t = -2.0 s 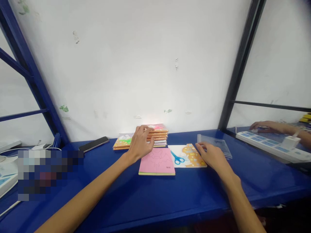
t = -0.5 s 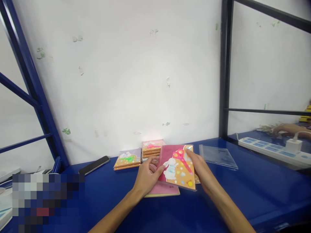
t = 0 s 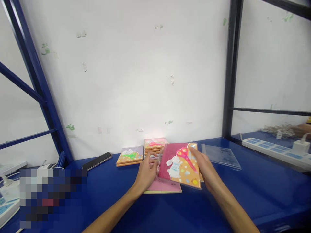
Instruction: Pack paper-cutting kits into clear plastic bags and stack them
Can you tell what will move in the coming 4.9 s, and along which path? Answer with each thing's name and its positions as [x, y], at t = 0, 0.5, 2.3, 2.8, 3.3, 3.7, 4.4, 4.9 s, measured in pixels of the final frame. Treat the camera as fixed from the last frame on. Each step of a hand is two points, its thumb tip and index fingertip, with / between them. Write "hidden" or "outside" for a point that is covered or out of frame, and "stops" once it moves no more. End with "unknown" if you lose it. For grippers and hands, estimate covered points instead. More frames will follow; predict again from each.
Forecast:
magenta paper stack: [178, 165] [177, 164] [163, 156] [161, 154] [166, 156] [169, 159] [160, 150] [119, 179]
orange rabbit card sleeve: [185, 168] [184, 167] [171, 157] [169, 154] [174, 155] [178, 152] [200, 164] [218, 174]
clear plastic bag: [179, 165] [178, 164] [203, 161] [199, 164] [200, 157] stops
pink scissors: [185, 156] [184, 156] [170, 150] [188, 148] [186, 169] stops
left hand: [159, 162]/[158, 159] [163, 162]/[164, 164] [154, 155]/[155, 153] [153, 154]/[153, 152] [157, 155]/[158, 153] [159, 158]/[162, 160] [149, 150]/[150, 152] [112, 173]/[111, 173]
right hand: [187, 147]/[185, 156] [187, 148]/[182, 157] [207, 144]/[206, 147] [193, 151]/[198, 167] [182, 154]/[194, 176] [185, 153]/[199, 171] unknown

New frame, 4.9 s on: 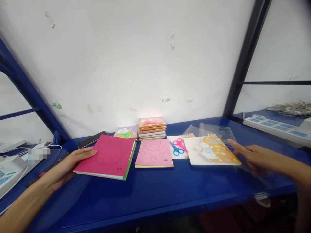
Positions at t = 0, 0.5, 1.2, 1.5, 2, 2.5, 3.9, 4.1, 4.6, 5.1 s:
magenta paper stack: [107, 156] [118, 165] stops
left hand: [100, 151]/[102, 150] [111, 149]/[104, 158] [110, 136]/[112, 144] [112, 137]/[112, 143] stops
right hand: [237, 130]/[248, 147] [238, 133]/[238, 139] [148, 165]/[157, 175] [140, 177]/[149, 186] [141, 176]/[148, 183] stops

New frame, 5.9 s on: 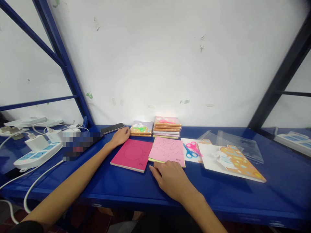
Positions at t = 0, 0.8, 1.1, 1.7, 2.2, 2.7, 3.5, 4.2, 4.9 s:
left hand: [130, 130]/[129, 134] [130, 130]/[129, 134] [130, 130]/[129, 134] [130, 130]/[129, 134] [129, 129]/[128, 134] [128, 129]/[128, 134] [133, 149]/[134, 142] [130, 152]/[132, 145] [130, 151]/[129, 144]
right hand: [153, 166]/[157, 175] [152, 166]/[157, 174] [152, 166]/[157, 175] [153, 166]/[157, 175] [153, 165]/[157, 175] [153, 165]/[156, 174] [145, 174]/[150, 174] [145, 172]/[150, 176] [146, 172]/[152, 176]

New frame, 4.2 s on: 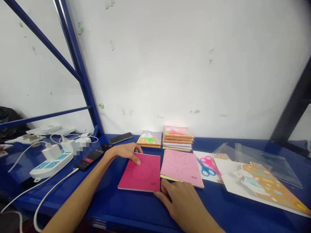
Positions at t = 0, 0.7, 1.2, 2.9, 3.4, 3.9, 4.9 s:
magenta paper stack: [142, 172] [142, 172] [141, 173] [143, 146] [160, 148] [163, 149] [173, 164]
orange rabbit card sleeve: [257, 184] [257, 184] [257, 184] [257, 184] [252, 179] [262, 159] [186, 178]
left hand: [140, 166]/[141, 158] [140, 164]/[139, 156] [142, 166]/[139, 157] [136, 146]/[143, 137] [153, 150]/[155, 139] [157, 152]/[159, 143] [166, 162]/[168, 149]
right hand: [157, 191]/[162, 195] [158, 191]/[165, 197] [158, 191]/[165, 197] [223, 165]/[229, 153] [235, 177]/[247, 162] [262, 155]/[295, 128] [192, 164]/[186, 153]

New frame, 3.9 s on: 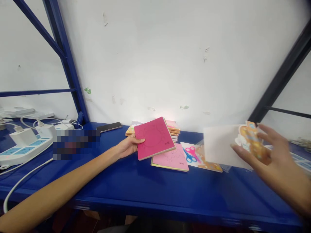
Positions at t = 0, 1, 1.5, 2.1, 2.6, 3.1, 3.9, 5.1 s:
magenta paper stack: [154, 138] [162, 150] [177, 165] [174, 165] [168, 155] [168, 140] [157, 136] [158, 136]
orange rabbit card sleeve: [232, 146] [176, 157] [197, 164] [202, 167] [198, 161] [191, 142] [157, 136] [158, 138]
clear plastic bag: [214, 157] [214, 157] [214, 157] [214, 157] [217, 151] [232, 133] [194, 145] [195, 135]
left hand: [146, 141]/[149, 133] [155, 150]/[157, 139] [165, 167]/[168, 152] [173, 166]/[172, 159] [168, 158]/[166, 149] [166, 138]/[164, 133] [155, 135]/[154, 130] [156, 136]/[154, 131]
right hand: [232, 144]/[257, 125] [178, 151]/[173, 142] [189, 171]/[182, 158] [210, 174]/[203, 168] [224, 158]/[229, 167] [238, 137]/[241, 144] [208, 144]/[210, 151] [210, 135]/[209, 142]

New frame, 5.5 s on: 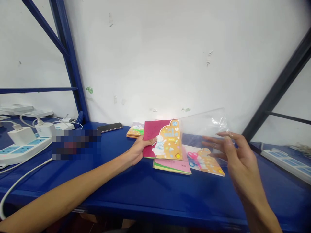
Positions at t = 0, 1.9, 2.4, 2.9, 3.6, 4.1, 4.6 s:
clear plastic bag: [205, 133] [210, 147] [207, 147] [207, 148] [206, 147] [206, 148] [200, 146]
right hand: [224, 136]/[218, 135] [217, 141]/[214, 141] [213, 141]/[211, 142] [213, 141]/[209, 142] [212, 143]/[210, 143] [210, 144]/[209, 144] [204, 142]/[203, 143]

